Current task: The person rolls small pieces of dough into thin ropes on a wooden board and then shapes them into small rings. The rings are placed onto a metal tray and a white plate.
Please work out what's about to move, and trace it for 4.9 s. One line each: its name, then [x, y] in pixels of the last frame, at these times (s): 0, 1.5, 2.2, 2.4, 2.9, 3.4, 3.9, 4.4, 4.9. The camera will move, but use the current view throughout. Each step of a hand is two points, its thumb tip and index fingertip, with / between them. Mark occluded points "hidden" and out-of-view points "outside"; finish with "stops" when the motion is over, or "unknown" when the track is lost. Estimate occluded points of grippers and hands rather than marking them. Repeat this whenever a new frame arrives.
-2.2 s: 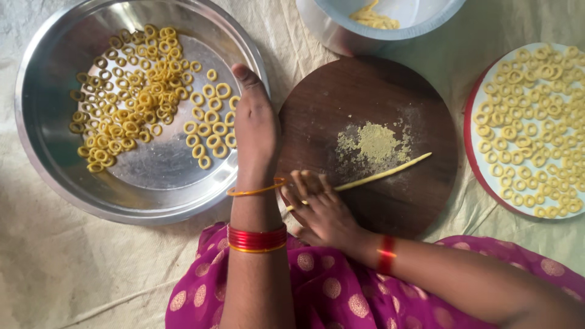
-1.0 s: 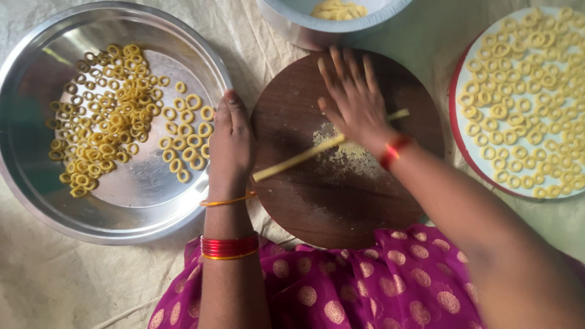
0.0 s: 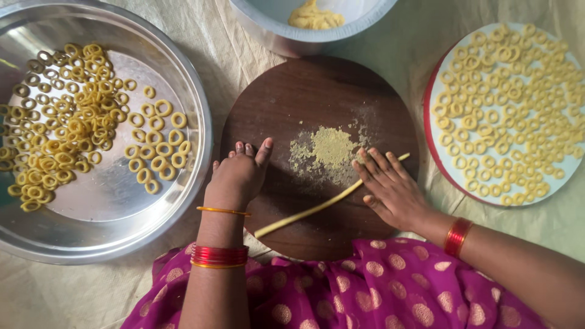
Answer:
thin yellow dough rope: [336, 198] [336, 200] [322, 186] [316, 162] [336, 193] [336, 204] [318, 192] [304, 159] [311, 174]
left hand: [267, 144]/[246, 143] [259, 130]/[242, 144] [260, 126]/[249, 150] [257, 125]/[252, 151] [257, 121]/[255, 140] [226, 106]/[230, 107] [195, 104]/[208, 99] [189, 104]/[206, 96] [171, 103]/[188, 91]
right hand: [359, 195]/[354, 157] [333, 194]/[325, 162] [309, 171]/[303, 136] [285, 135]/[281, 95] [312, 212]/[298, 178] [308, 231]/[296, 198] [277, 209]/[270, 166] [236, 152]/[229, 111] [251, 183]/[243, 149]

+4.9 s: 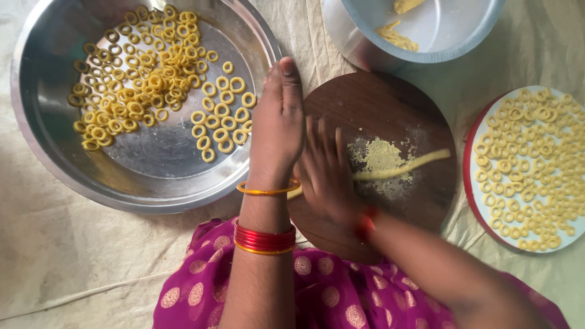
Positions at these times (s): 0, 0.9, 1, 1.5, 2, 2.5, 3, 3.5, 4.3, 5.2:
thin yellow dough rope: [366, 175] [368, 156] [369, 172] [376, 154] [384, 195] [374, 194] [391, 186] [386, 158] [407, 163] [374, 183]
left hand: [289, 65]/[283, 61] [271, 60]/[282, 65] [274, 59]/[280, 60] [279, 61]/[279, 58] [314, 72]/[282, 67] [327, 197]/[321, 195] [336, 193]/[332, 193] [308, 156]/[309, 151] [304, 89]/[291, 94] [298, 83]/[282, 91]
right hand: [300, 171]/[305, 134] [284, 150]/[293, 106] [286, 192]/[289, 157] [286, 131]/[306, 86] [394, 190]/[394, 160] [440, 178]/[445, 172] [456, 179]/[452, 174] [452, 176]/[450, 168] [294, 180]/[317, 123] [293, 207]/[312, 157]

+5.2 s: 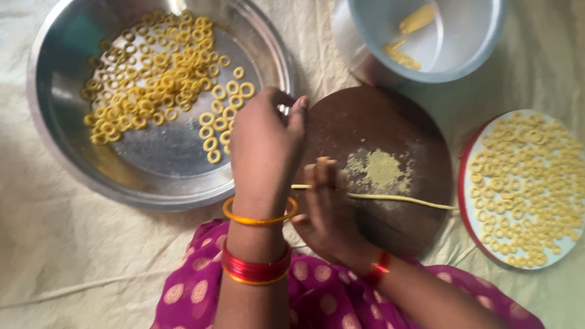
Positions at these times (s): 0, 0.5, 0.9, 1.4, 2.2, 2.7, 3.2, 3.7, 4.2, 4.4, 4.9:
thin yellow dough rope: [373, 196] [393, 178] [394, 175] [388, 192] [393, 166] [384, 185] [393, 166] [398, 186] [439, 193] [464, 199] [464, 201]
left hand: [303, 102]/[288, 109] [308, 102]/[292, 107] [316, 102]/[296, 111] [304, 91]/[283, 108] [317, 88]/[291, 116] [307, 85]/[285, 113] [311, 103]/[285, 110] [314, 154]/[315, 155] [354, 182]/[354, 176] [413, 197]/[412, 192] [399, 194]/[395, 194]
right hand: [295, 217]/[315, 169] [331, 144]/[357, 109] [329, 129]/[354, 93] [361, 199]/[377, 163] [365, 137]/[380, 103] [382, 205]/[395, 169] [388, 170]/[405, 133] [493, 200]/[485, 188] [395, 204]/[403, 178] [395, 202]/[393, 185] [436, 186]/[435, 170]

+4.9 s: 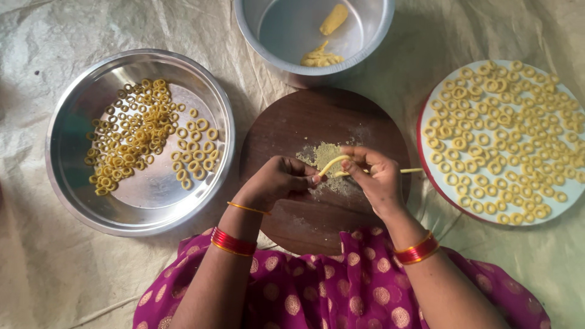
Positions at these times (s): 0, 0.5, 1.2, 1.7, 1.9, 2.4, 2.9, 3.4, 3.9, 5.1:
thin yellow dough rope: [364, 171] [370, 181] [373, 190] [376, 186] [381, 186] [387, 181] [374, 178] [374, 179] [372, 177] [371, 170]
small yellow dough ring: hidden hidden hidden hidden hidden [327, 185] [327, 171] [318, 169] [280, 170] [277, 170]
left hand: [314, 180]/[317, 181] [317, 179]/[323, 177] [325, 195]/[321, 190] [328, 196]/[323, 189] [329, 200]/[330, 190] [322, 190]/[325, 185] [321, 177]/[325, 175] [319, 177]/[318, 173] [276, 169]/[272, 172] [322, 182]/[323, 186]
right hand: [345, 164]/[344, 151] [339, 192]/[336, 183] [335, 202]/[337, 198] [335, 196]/[332, 192] [337, 192]/[333, 189] [345, 184]/[344, 185] [349, 169]/[346, 170] [348, 169]/[344, 170] [347, 175]/[336, 171] [349, 165]/[348, 154]

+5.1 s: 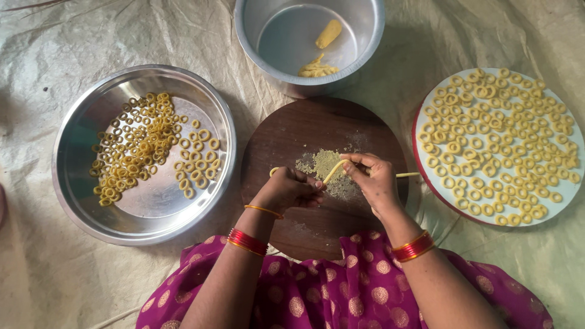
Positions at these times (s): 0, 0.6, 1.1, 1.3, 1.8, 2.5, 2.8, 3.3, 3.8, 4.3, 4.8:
small yellow dough ring: hidden hidden hidden hidden hidden [322, 164] [324, 165] [312, 161] [282, 152] [276, 157] [275, 157]
left hand: [319, 183]/[320, 187] [325, 191]/[324, 193] [319, 169]/[321, 165] [322, 169]/[322, 164] [326, 173]/[325, 163] [315, 166]/[320, 164] [316, 168]/[321, 168] [307, 165]/[306, 158] [282, 154]/[278, 154] [267, 162]/[272, 154] [340, 189]/[336, 177]
right hand: [344, 166]/[343, 156] [343, 167]/[343, 159] [332, 181]/[330, 172] [330, 180]/[329, 173] [332, 177]/[327, 173] [345, 171]/[340, 174] [345, 171]/[340, 173] [343, 172]/[339, 173] [342, 172]/[338, 174] [341, 172]/[337, 173] [337, 180]/[340, 160]

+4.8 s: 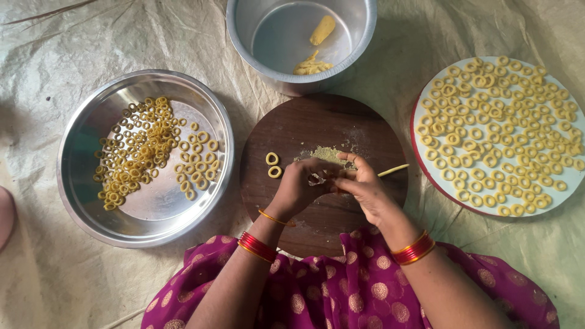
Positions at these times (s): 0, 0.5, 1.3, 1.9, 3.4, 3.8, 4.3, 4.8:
thin yellow dough rope: [369, 175] [354, 170] [356, 167] [357, 171] [351, 176] stops
small yellow dough ring: hidden hidden hidden hidden [321, 159] [316, 157] [314, 158] [305, 152]
left hand: [337, 186]/[333, 174] [310, 173]/[310, 162] [325, 188]/[323, 188] [318, 172]/[322, 172] [318, 166]/[320, 165] [314, 165]/[317, 162] [309, 161]/[316, 157] [298, 158]/[302, 157]
right hand: [335, 177]/[337, 156] [334, 178]/[331, 172] [340, 167]/[339, 159] [333, 176]/[332, 165] [339, 170]/[333, 173] [350, 162]/[346, 165] stops

